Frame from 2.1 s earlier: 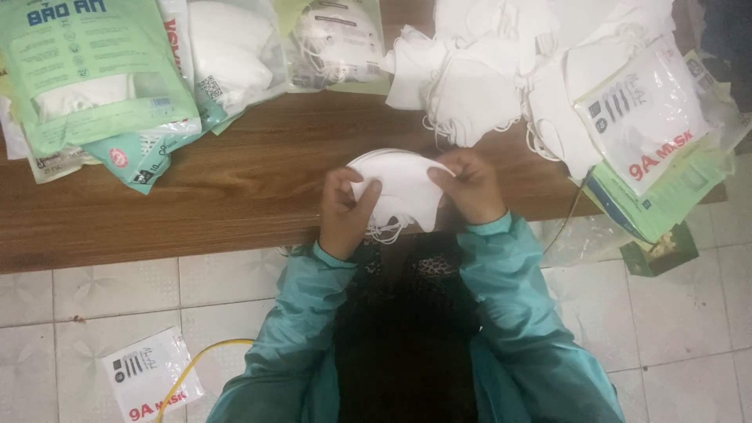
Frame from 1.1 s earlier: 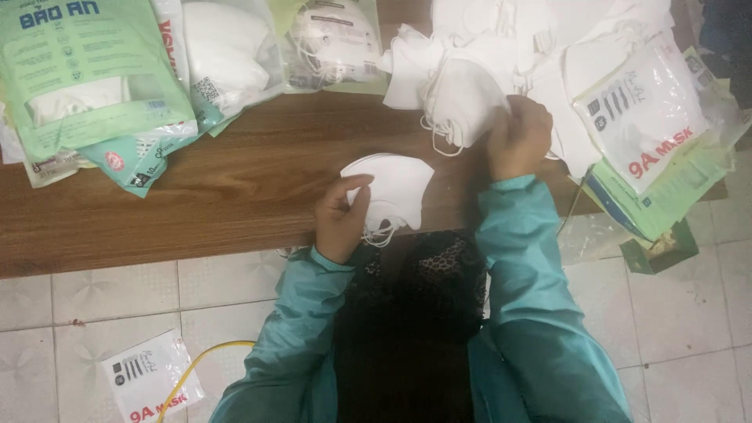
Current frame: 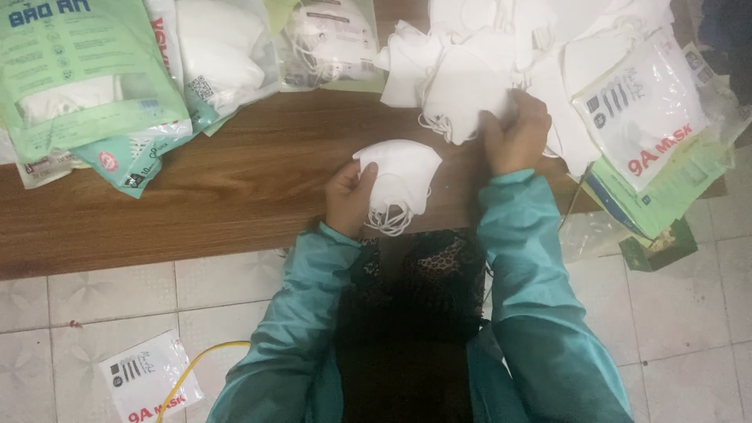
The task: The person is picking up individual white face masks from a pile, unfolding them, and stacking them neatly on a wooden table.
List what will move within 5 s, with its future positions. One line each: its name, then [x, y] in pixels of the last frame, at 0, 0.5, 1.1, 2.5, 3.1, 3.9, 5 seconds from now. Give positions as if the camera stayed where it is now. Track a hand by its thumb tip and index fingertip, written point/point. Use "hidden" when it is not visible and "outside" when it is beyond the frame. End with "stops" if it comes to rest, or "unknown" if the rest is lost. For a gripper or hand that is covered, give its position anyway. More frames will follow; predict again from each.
white folded face mask: [466, 92] [475, 96] [406, 163] [402, 168] [403, 167] hidden hidden
white folded face mask: hidden hidden [469, 90] [469, 90] [468, 97] [403, 169] hidden
white folded face mask: hidden hidden hidden hidden hidden [471, 84] [402, 165]
left hand: [370, 164]/[375, 161] [373, 160]/[378, 157] [367, 157]/[383, 163] [377, 166]/[363, 142] [376, 167]/[381, 158] [372, 161]/[378, 159] [360, 151]/[364, 152]
right hand: [485, 111]/[506, 92] [507, 98]/[516, 97] [440, 144]/[448, 137] [466, 119]/[484, 106] [489, 107]/[502, 98] [464, 121]/[482, 111] [426, 163]/[437, 148]

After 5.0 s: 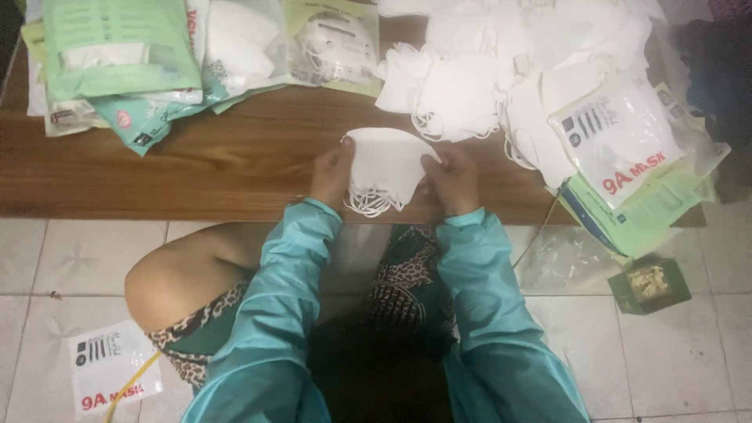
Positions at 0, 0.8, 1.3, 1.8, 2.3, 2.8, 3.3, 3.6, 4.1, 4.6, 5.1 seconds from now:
stack of white face masks: [385, 167] [383, 161] [390, 153] [379, 148] [381, 130] [380, 113] [394, 116] [390, 115] [381, 112] stops
white folded face mask: [389, 161] [384, 155] [392, 147] [383, 142] [384, 128] hidden hidden hidden hidden hidden hidden
white folded face mask: [461, 94] [461, 94] [461, 94] [461, 94] [435, 73] [390, 92] [392, 103] [384, 103] [373, 100] stops
white folded face mask: hidden hidden hidden hidden hidden hidden [399, 39] [399, 39] [399, 39] [399, 39] [397, 63]
left hand: [351, 142]/[357, 148] [364, 141]/[368, 144] [368, 131]/[372, 137] [365, 119]/[362, 135] [364, 103]/[360, 112] [368, 82]/[366, 89] [375, 81]/[372, 94] [374, 92]/[369, 101] [359, 88]/[369, 73] [359, 90]/[369, 81] [359, 91]/[370, 81]
right hand: [411, 158]/[423, 148] [403, 157]/[412, 151] [465, 107]/[474, 92] [457, 103]/[476, 86] [462, 77]/[467, 60] [415, 96]/[420, 85] [409, 106]/[417, 100] [432, 94]/[440, 90] [477, 96]/[484, 88] [472, 96]/[483, 83] [474, 103]/[479, 93]

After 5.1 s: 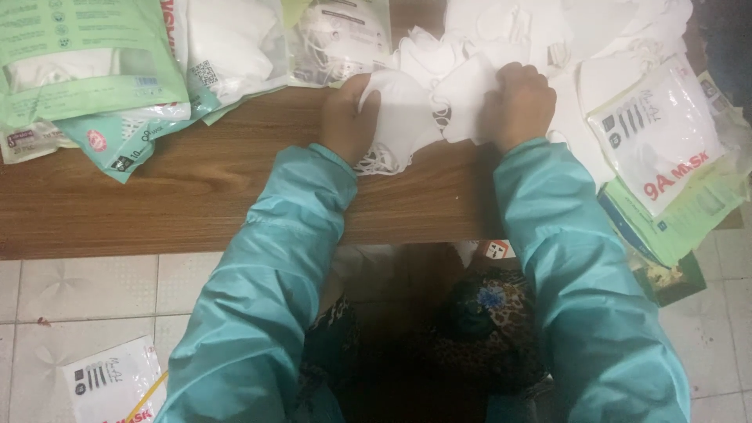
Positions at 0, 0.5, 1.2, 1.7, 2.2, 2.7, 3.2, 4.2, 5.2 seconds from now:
stack of white face masks: [397, 118] [399, 117] [392, 119] [412, 130] [404, 128] [400, 128] [387, 124] [396, 121] [410, 126]
white folded face mask: [470, 98] [474, 98] hidden [440, 134] [413, 129] [412, 131] hidden hidden hidden
white folded face mask: hidden hidden hidden [475, 67] [475, 67] [466, 87] [454, 84] [402, 119] hidden
white folded face mask: hidden hidden hidden hidden hidden hidden hidden [475, 93] [433, 127]
left hand: [372, 91]/[383, 79] [372, 92]/[382, 77] [376, 91]/[390, 80] [389, 92]/[377, 115] [381, 99]/[378, 113] [376, 98]/[387, 91] [366, 92]/[375, 99] [367, 101]/[374, 60] [415, 102]/[412, 97]
right hand: [496, 96]/[503, 84] [509, 73]/[507, 78] [482, 78]/[479, 77] [450, 101]/[443, 98] [450, 105]/[458, 101] [493, 97]/[502, 83] [479, 80]/[482, 73] [491, 100]/[516, 72] [454, 98]/[457, 97]

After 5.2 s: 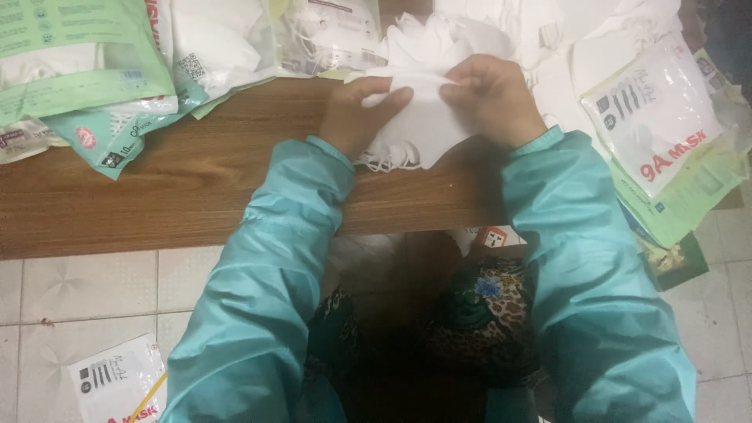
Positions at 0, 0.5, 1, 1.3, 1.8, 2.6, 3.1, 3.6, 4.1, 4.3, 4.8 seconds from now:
white folded face mask: [423, 118] [392, 108] [389, 108] [389, 110] [392, 110] hidden hidden hidden hidden hidden hidden
white folded face mask: hidden [472, 85] [462, 94] [457, 100] [473, 64] [411, 132] [397, 117] [395, 112] hidden hidden hidden
white folded face mask: hidden hidden hidden hidden hidden hidden [479, 79] [528, 34] [429, 119] [420, 125] [403, 118]
left hand: [403, 92]/[401, 87] [365, 79]/[362, 94] [363, 83]/[363, 99] [363, 83]/[369, 95] [364, 84]/[372, 92] [394, 98]/[391, 120] [371, 85]/[381, 97] [372, 79]/[374, 73] [379, 78]/[384, 91] [389, 87]/[377, 110] [388, 83]/[386, 103]
right hand: [444, 87]/[446, 86] [510, 70]/[525, 54] [487, 84]/[496, 63] [469, 90]/[483, 76] [516, 33]/[518, 34] [413, 95]/[417, 89] [509, 58]/[531, 37] [580, 6]/outside [451, 73]/[453, 66] [428, 88]/[432, 83] [411, 87]/[423, 57]

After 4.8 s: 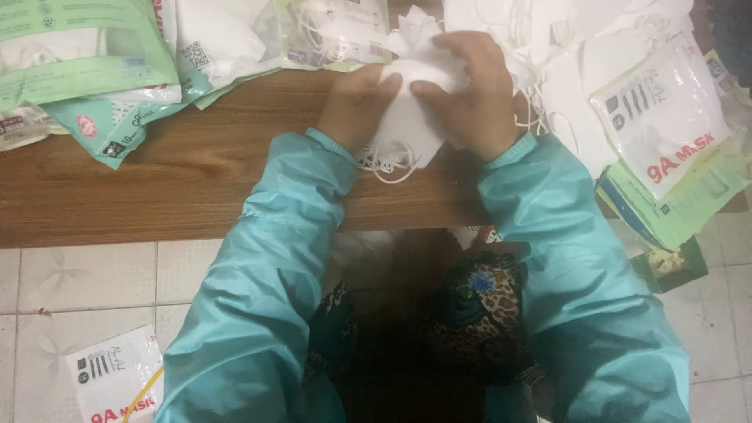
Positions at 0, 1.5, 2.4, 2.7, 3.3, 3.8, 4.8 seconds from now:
stack of white face masks: [409, 115] [377, 93] [391, 126] [400, 114] [382, 95] [379, 93] [386, 100]
white folded face mask: [411, 114] [377, 66] hidden hidden hidden hidden hidden
white folded face mask: hidden [480, 58] [434, 134] [425, 111] [387, 78] [380, 74] hidden
white folded face mask: hidden [479, 131] [462, 189] [462, 189] [458, 186] [481, 66] [410, 89]
left hand: [397, 77]/[394, 98] [336, 55]/[348, 41] [431, 110]/[431, 99] [404, 86]/[406, 69] [351, 60]/[361, 47] [356, 52]/[357, 39] [368, 54]/[375, 50]
right hand: [420, 82]/[433, 51] [501, 48]/[507, 45] [418, 95]/[424, 91] [437, 77]/[444, 76] [445, 168]/[447, 147] [499, 61]/[506, 32] [423, 102]/[425, 127]

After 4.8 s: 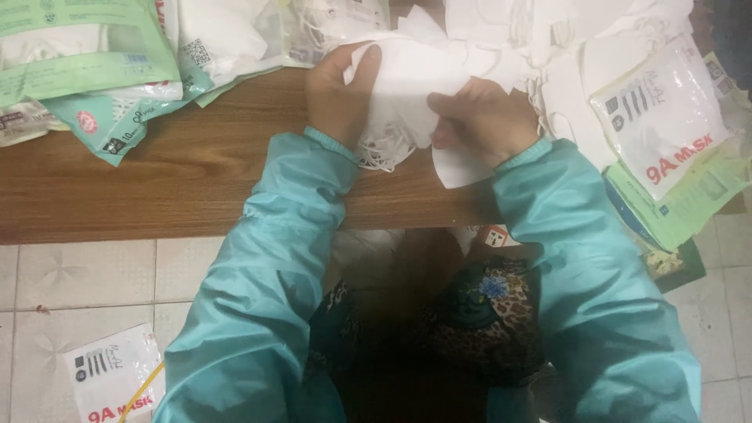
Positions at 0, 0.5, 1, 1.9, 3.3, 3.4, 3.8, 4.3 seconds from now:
white folded face mask: [417, 85] [412, 76] [393, 73] hidden hidden hidden hidden hidden
white folded face mask: [463, 155] [463, 155] [462, 150] [465, 71] [392, 75] stops
left hand: [375, 50]/[381, 46] [378, 55]/[379, 44] [351, 58]/[344, 8] [359, 38]/[362, 36] [346, 52]/[355, 33] [347, 53]/[357, 40] [348, 55]/[360, 41] [351, 55]/[363, 43]
right hand: [428, 98]/[430, 123] [434, 91]/[424, 99] [454, 132]/[463, 125] [486, 69]/[483, 39] [481, 109]/[506, 121] [481, 106]/[513, 102] [484, 110]/[515, 81] [496, 107]/[509, 101]

